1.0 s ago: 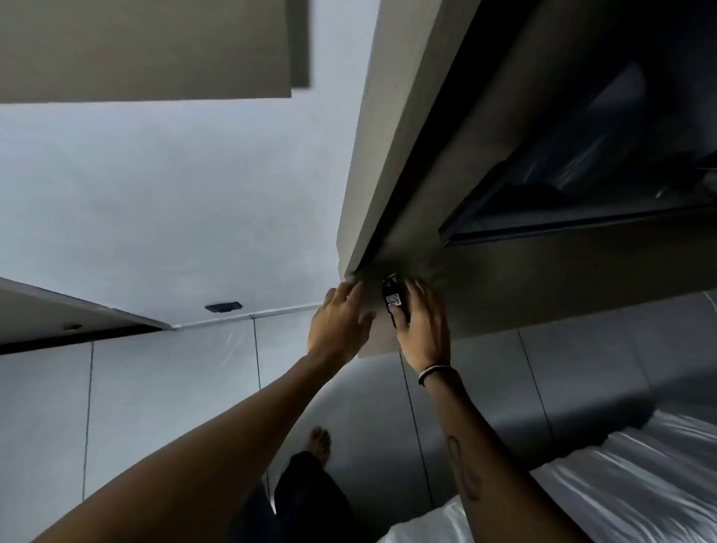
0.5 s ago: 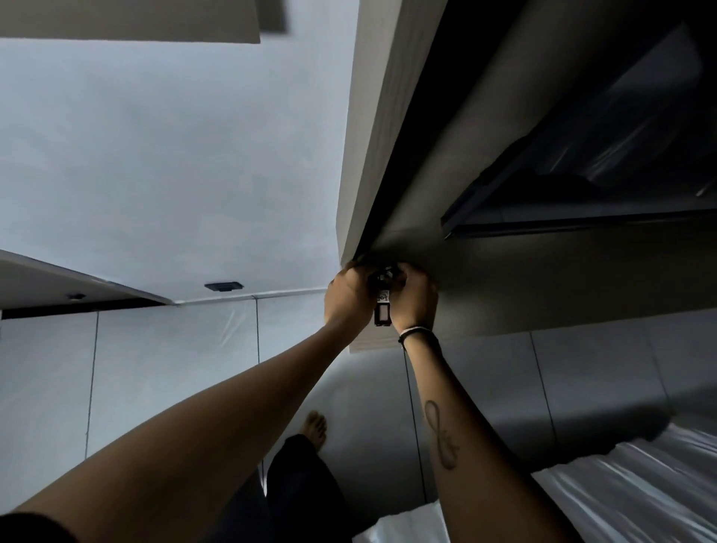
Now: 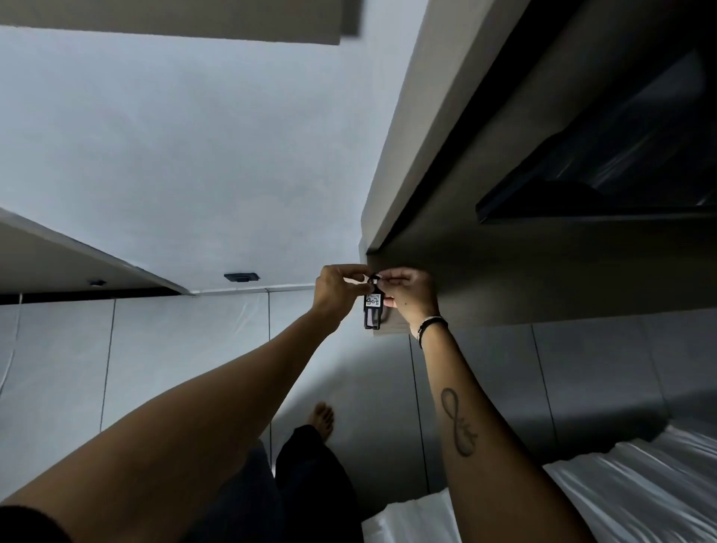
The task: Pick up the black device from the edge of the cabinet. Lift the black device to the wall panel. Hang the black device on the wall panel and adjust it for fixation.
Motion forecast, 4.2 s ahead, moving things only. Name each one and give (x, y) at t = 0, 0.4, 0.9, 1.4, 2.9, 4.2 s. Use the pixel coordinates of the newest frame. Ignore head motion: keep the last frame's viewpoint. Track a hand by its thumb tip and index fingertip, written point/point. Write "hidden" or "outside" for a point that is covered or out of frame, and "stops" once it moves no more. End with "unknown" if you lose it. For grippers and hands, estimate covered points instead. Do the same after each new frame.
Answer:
black key fob with QR label: (373, 303) (257, 294) outside hidden hidden outside
left hand: (369, 293)/(371, 278) (252, 283)/(249, 268) outside unknown
right hand: (379, 285)/(379, 282) (263, 275)/(270, 268) outside unknown

